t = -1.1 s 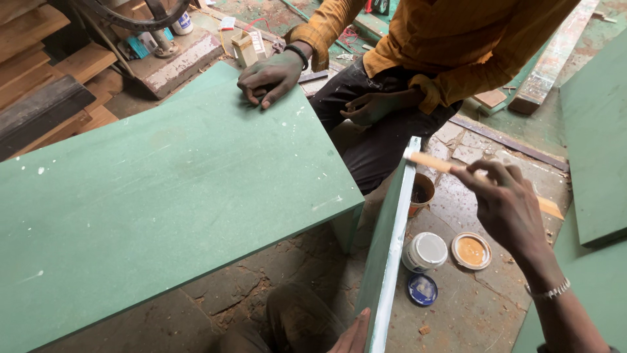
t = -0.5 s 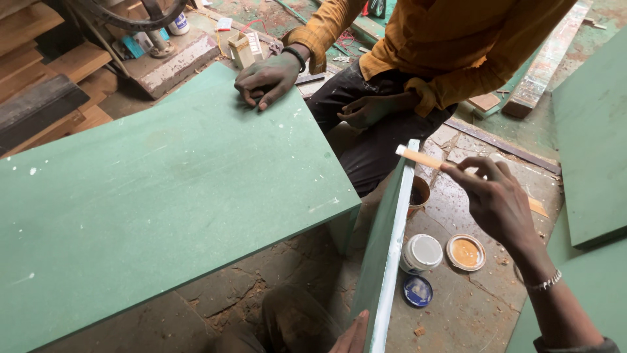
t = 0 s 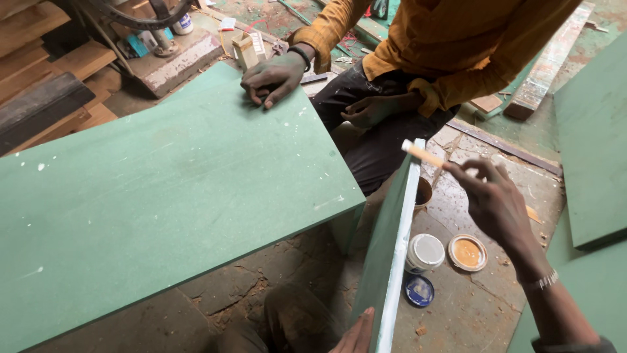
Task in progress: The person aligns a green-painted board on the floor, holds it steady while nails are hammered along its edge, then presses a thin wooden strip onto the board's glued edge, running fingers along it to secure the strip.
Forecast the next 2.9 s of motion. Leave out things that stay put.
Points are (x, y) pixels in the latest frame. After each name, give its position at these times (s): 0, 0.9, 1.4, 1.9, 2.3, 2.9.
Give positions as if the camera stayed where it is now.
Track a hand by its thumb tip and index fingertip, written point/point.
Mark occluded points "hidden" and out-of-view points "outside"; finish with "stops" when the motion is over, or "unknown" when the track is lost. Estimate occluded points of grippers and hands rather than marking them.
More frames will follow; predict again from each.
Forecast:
green board with white edge: (394, 252) (393, 251) (393, 249) (386, 241) (393, 243) (389, 235)
flat wooden spreader stick: (471, 181) (459, 190) (447, 292) (438, 253) (461, 244) outside
left hand: (365, 336)/(365, 312) (376, 345)/(368, 305) (375, 341)/(366, 303) (369, 338)/(358, 297) (379, 341)/(365, 297) (374, 338)/(363, 300)
right hand: (466, 185)/(444, 169) (459, 202)/(449, 187) (447, 301)/(428, 283) (440, 267)/(430, 251) (453, 255)/(436, 229) outside/(422, 352)

